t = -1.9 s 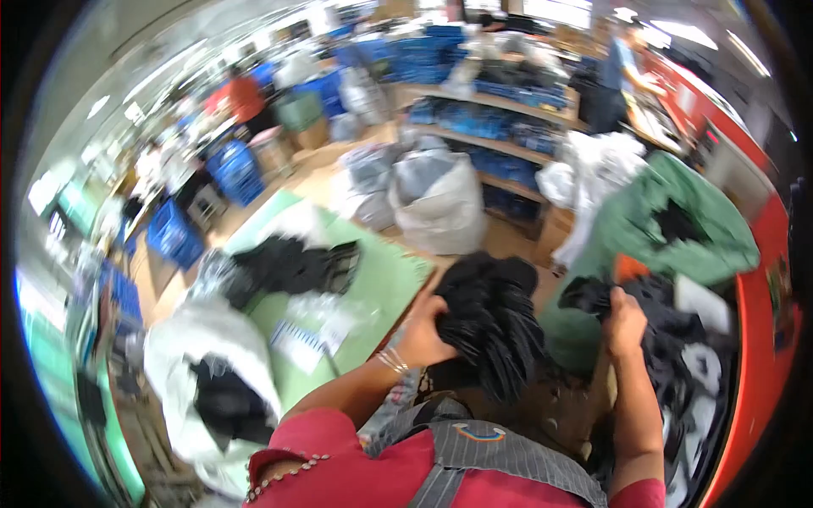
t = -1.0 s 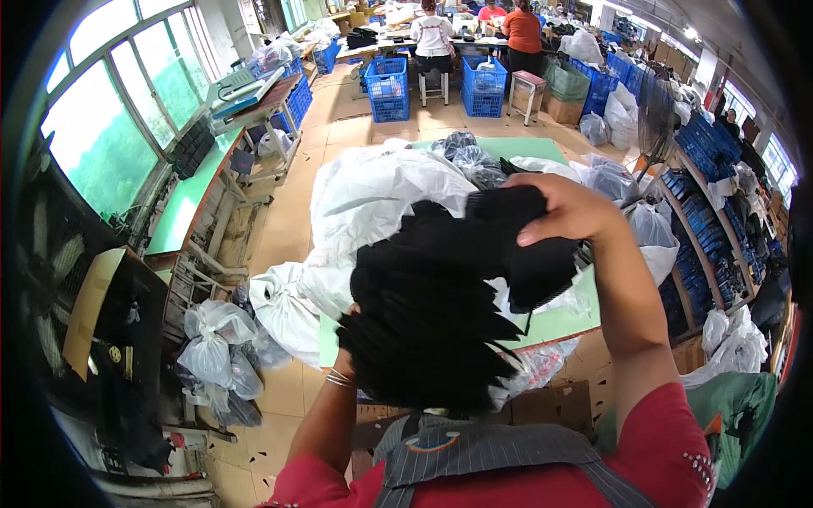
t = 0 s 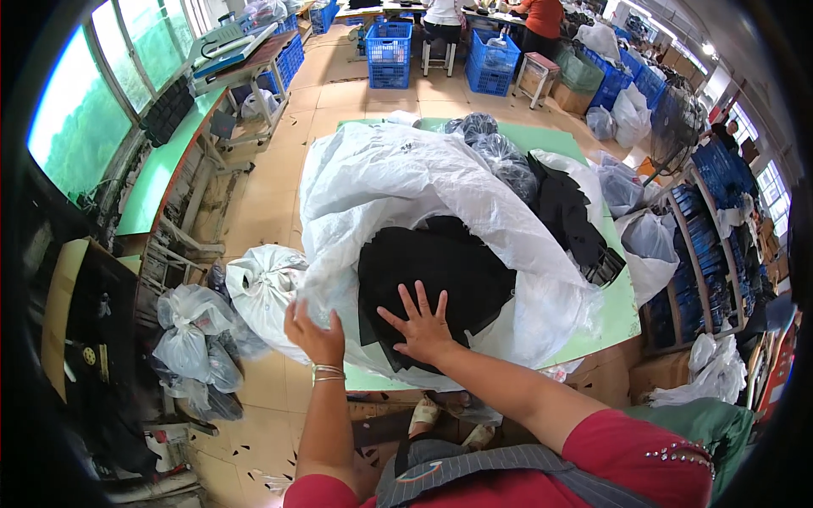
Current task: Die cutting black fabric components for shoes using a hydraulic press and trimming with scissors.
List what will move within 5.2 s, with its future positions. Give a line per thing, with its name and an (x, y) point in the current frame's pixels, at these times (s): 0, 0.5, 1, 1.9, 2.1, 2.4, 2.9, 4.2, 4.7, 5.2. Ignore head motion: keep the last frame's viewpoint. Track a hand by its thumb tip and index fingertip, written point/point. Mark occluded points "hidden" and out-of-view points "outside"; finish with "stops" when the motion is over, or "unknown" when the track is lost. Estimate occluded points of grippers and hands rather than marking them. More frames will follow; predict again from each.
large stack of black fabric pieces: (429, 286) (425, 271) (423, 252) (582, 260) hidden hidden hidden hidden hidden hidden
white woven sack: (432, 248) (423, 265) (427, 264) (604, 239) hidden hidden hidden hidden hidden hidden
left hand: (330, 311)/(301, 300) (332, 330)/(342, 338) (215, 372)/(246, 343) (596, 239)/(576, 211) (702, 330)/(695, 308) (706, 336)/(701, 339) (680, 479)/(673, 479) unknown
right hand: (397, 351)/(380, 310) (389, 315)/(366, 299) (392, 196)/(386, 165) (625, 402)/(632, 370) (639, 467)/(653, 442) outside unknown

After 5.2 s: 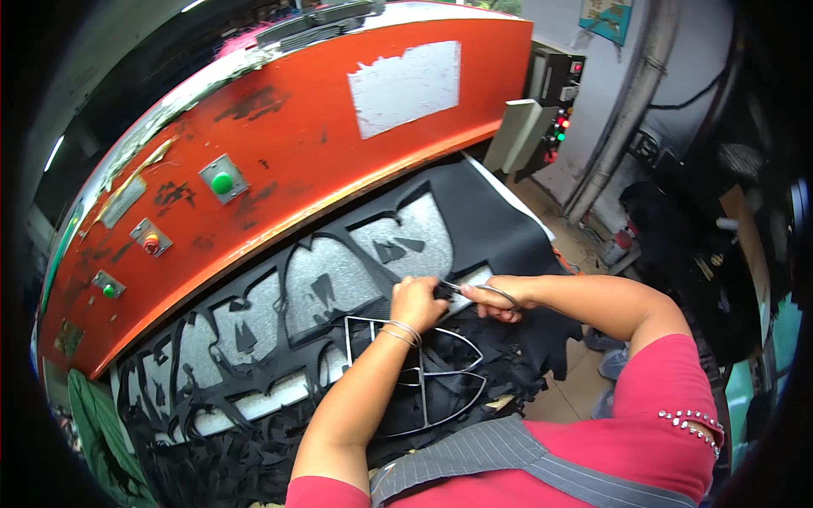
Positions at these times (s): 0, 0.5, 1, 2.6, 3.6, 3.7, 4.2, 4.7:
scissors: (470, 291) (394, 266) (352, 296) (224, 365) (162, 402) (156, 407) (148, 412) (130, 410)
pile of black fabric scraps: (292, 425) (290, 439) (281, 447) (244, 452) (205, 469) (196, 472) (169, 471) (175, 468)
left hand: (444, 303)/(435, 294) (436, 343)/(426, 325) (302, 343)/(290, 346) (184, 412)/(183, 409) (185, 457)/(191, 453) (175, 461)/(182, 459) (125, 420)/(125, 416) (124, 417)/(130, 415)
right hand: (461, 287)/(486, 317) (379, 282)/(419, 272) (346, 318)/(380, 295) (214, 386)/(240, 347) (153, 414)/(180, 403) (148, 421)/(174, 405) (148, 430)/(161, 407) (119, 414)/(148, 415)

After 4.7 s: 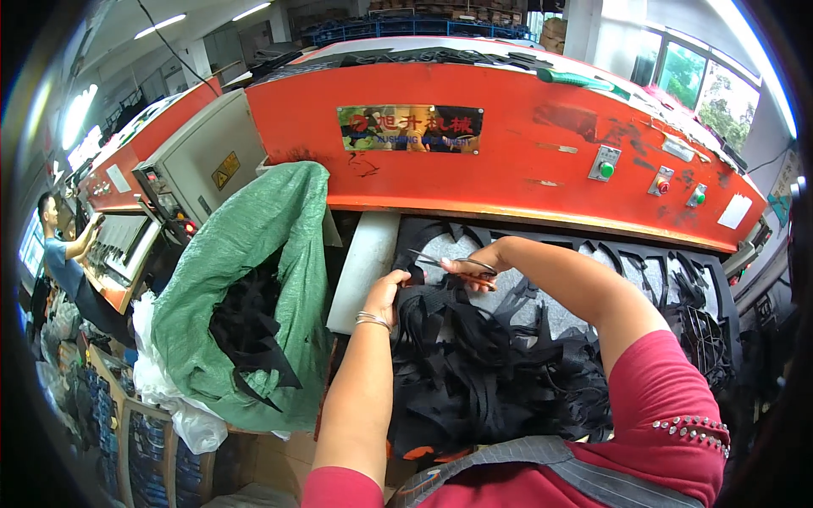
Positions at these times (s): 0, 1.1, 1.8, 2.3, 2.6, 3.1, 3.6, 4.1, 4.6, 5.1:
scissors: (451, 267) (435, 275) (433, 265) (520, 145) (637, 52) hidden hidden hidden hidden hidden
metal cutting die: (699, 338) (699, 338) (699, 338) (699, 338) (699, 338) (699, 338) (703, 302) (710, 285) (722, 276) (721, 300)
pile of black fabric scraps: (489, 375) (481, 376) (483, 371) (491, 354) (537, 355) (664, 331) (666, 325) (636, 322) (526, 323) (635, 323)
left hand: (405, 269)/(414, 273) (393, 285)/(394, 294) (383, 270)/(388, 284) (365, 297)/(366, 302) (359, 305)/(329, 298) (619, 296)/(606, 268) (665, 350)/(670, 303) (618, 305)/(611, 292) (467, 283)/(453, 256) (652, 321)/(659, 281)
right hand: (441, 261)/(467, 288) (431, 272)/(459, 296) (423, 258)/(454, 295) (545, 181)/(539, 168) (636, 67)/(638, 63) (685, 306)/(683, 286) (698, 333)/(701, 324) (736, 280)/(736, 272) (754, 250)/(757, 243) (715, 296)/(719, 290)

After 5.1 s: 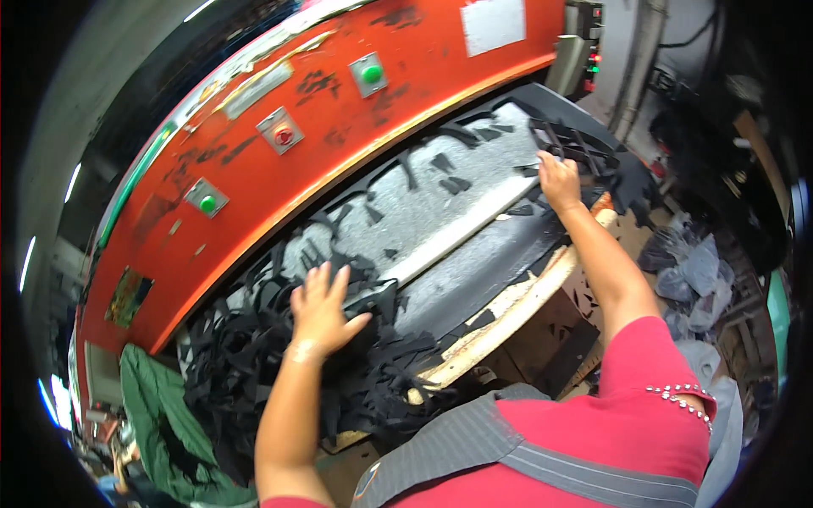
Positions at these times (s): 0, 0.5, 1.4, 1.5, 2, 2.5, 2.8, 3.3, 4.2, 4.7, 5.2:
metal cutting die: (572, 152) (566, 176) stops
pile of black fabric scraps: (299, 362) (302, 387) (247, 427) (255, 419) (210, 420) (206, 436) (220, 406) (172, 445) (183, 448) (175, 468) (163, 448)
green woven sack: (171, 425) (171, 425) (188, 464) (194, 454) (172, 457) (169, 478) (154, 455) (161, 447) (166, 491) (169, 487) (161, 465)
left hand: (360, 325)/(337, 276) (298, 333)/(291, 332) (250, 461)/(238, 452) (257, 462)/(256, 457) (230, 466)/(227, 461) (202, 494)/(201, 492) (206, 500)/(205, 499) (224, 483)/(216, 491) outside outside outside
right hand: (540, 167)/(539, 157) (474, 247)/(468, 211) (286, 445)/(254, 401) (255, 431)/(225, 386) (176, 438)/(153, 410) (183, 440)/(169, 426) (195, 432)/(189, 422) (183, 466)/(174, 460) (197, 477)/(184, 479) (180, 481)/(180, 482) (175, 468)/(185, 452)

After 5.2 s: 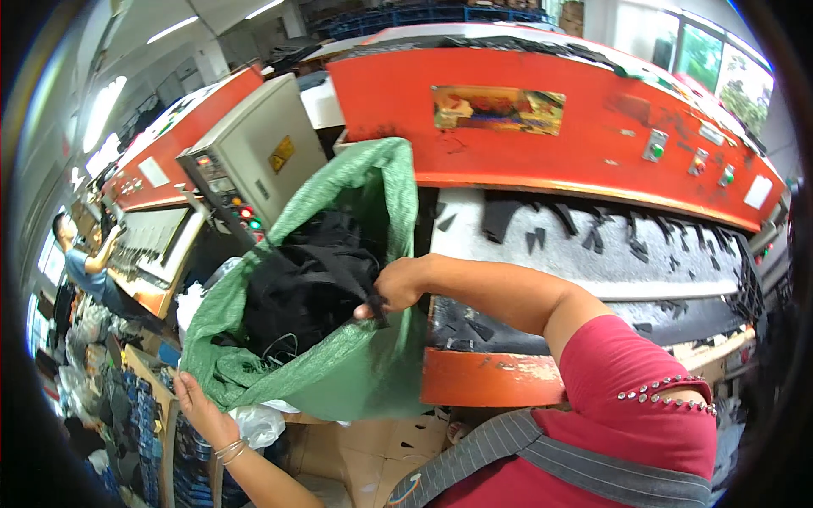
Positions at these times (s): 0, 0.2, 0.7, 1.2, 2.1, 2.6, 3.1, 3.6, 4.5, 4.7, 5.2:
metal cutting die: (747, 292) (747, 292) (747, 292) (747, 292) (747, 292) (747, 292) (747, 292) (746, 289) (743, 283) (739, 287) (712, 310)
green woven sack: (311, 292) (342, 288) (378, 262) stops
layered black fabric sheet: (610, 216) (610, 216) (610, 216) (610, 216) (610, 216) (610, 216) (610, 216) (610, 216) (610, 216) (610, 216) (634, 221)
handful of small black fabric offcuts: hidden hidden (634, 310) (634, 310) (629, 305) (666, 324) (657, 317) hidden hidden hidden hidden
left hand: (180, 372)/(181, 361) (252, 356)/(218, 337) (576, 330)/(569, 295) (638, 348)/(619, 319) (640, 299)/(642, 289) (687, 323)/(684, 315) (686, 318)/(678, 309) (416, 264)/(385, 271) (587, 225)/(574, 228) (617, 223)/(607, 227) (635, 207)/(622, 204)
right hand: (361, 316)/(387, 301) (425, 335)/(418, 316) (672, 360)/(664, 344) (718, 362)/(716, 352) (701, 320)/(698, 319) (680, 294)/(674, 291) (679, 321)/(674, 306) (666, 338)/(657, 312) (743, 300)/(743, 304) (744, 303)/(745, 303) (739, 291)/(733, 294)

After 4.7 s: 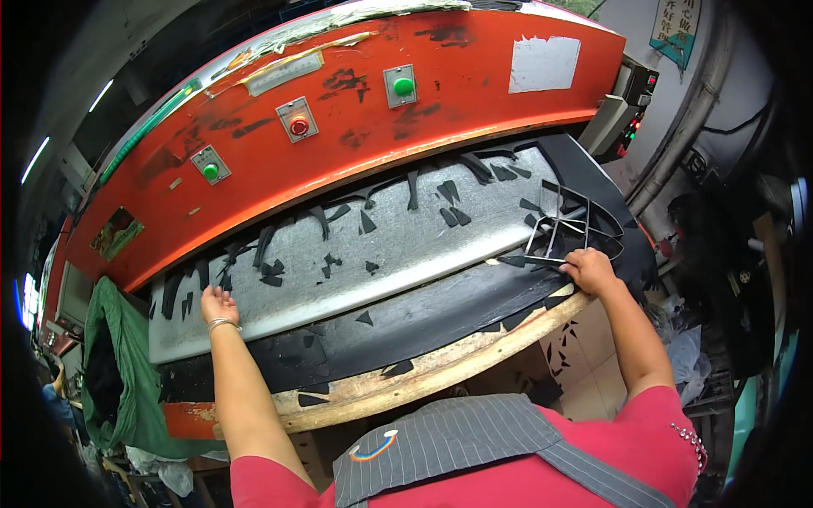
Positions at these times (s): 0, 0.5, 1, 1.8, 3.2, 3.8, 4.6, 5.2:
metal cutting die: (572, 229) (486, 298) (486, 298) (486, 298) (486, 298) (499, 306) (329, 352) (307, 368)
layered black fabric sheet: (356, 201) (372, 199) (381, 191) (390, 221) (404, 204) (334, 255) (270, 263) (298, 255)
left hand: (207, 283)/(213, 284) (268, 229)/(256, 233) (269, 207)/(273, 209) (285, 270)/(282, 285) (269, 271)/(279, 280) (254, 389)/(256, 388) (189, 305)/(198, 302) (199, 302)/(200, 300)
right hand: (562, 270)/(571, 266) (470, 290)/(474, 290) (472, 137)/(470, 143) (521, 193)/(523, 204) (513, 227)/(523, 203) (457, 332)/(477, 294) (298, 403)/(295, 399) (282, 257)/(290, 256)

